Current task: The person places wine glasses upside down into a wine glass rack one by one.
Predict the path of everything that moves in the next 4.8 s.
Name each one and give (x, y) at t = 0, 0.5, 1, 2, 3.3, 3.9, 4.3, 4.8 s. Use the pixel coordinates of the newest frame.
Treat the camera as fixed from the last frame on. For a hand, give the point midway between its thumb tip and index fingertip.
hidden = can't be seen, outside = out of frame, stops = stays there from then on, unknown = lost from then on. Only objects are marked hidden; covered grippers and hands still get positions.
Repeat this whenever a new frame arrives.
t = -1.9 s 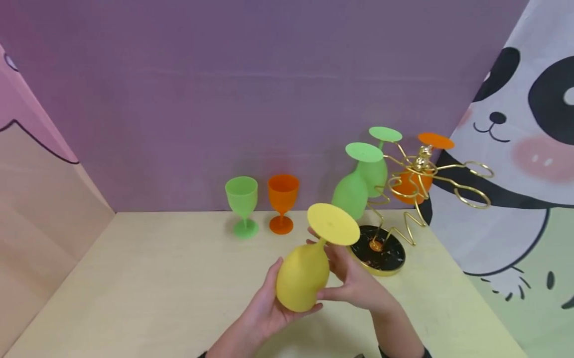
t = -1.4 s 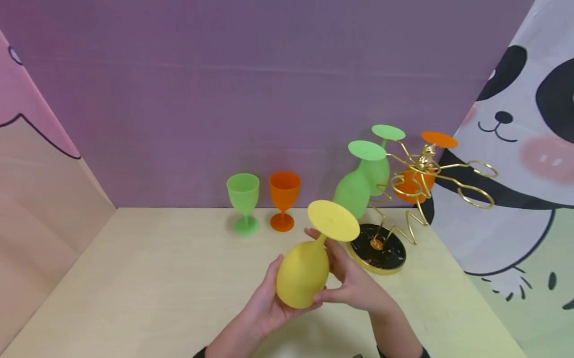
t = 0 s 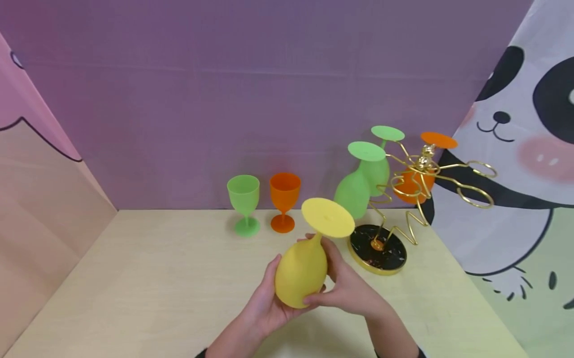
yellow plastic wine glass: (305, 263) (304, 260) (307, 248) (359, 198) (377, 204) (379, 210) (380, 213) hidden
left hand: (294, 256) (293, 255) (290, 242) (262, 180) (262, 195) stops
right hand: (307, 265) (309, 263) (312, 251) (362, 200) (380, 204) (381, 209) (384, 213) unknown

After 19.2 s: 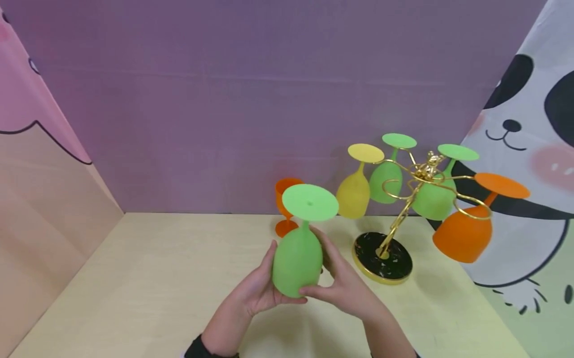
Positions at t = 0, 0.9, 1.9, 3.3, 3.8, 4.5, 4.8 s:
green plastic wine glass: (300, 252) (301, 251) (303, 249) (359, 209) (360, 210) (365, 212) (367, 213)
left hand: (291, 243) (291, 243) (292, 241) (279, 174) (304, 183) (309, 192) (311, 194)
right hand: (305, 255) (305, 256) (308, 252) (362, 214) (366, 214) (371, 217) (372, 217)

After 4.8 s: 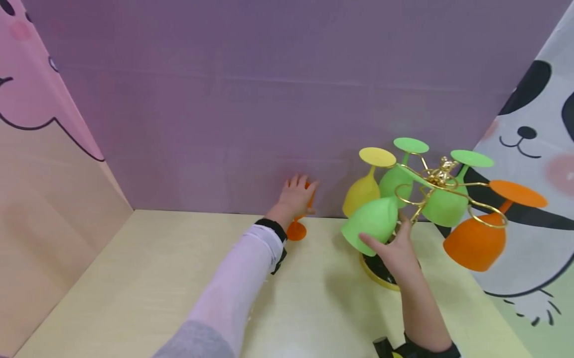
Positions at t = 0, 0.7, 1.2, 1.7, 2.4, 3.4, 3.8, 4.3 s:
green plastic wine glass: (378, 217) (381, 220) (381, 224) (380, 228) stops
right hand: (383, 221) (388, 224) (387, 228) (383, 236) (384, 239) (409, 230) (436, 207) unknown

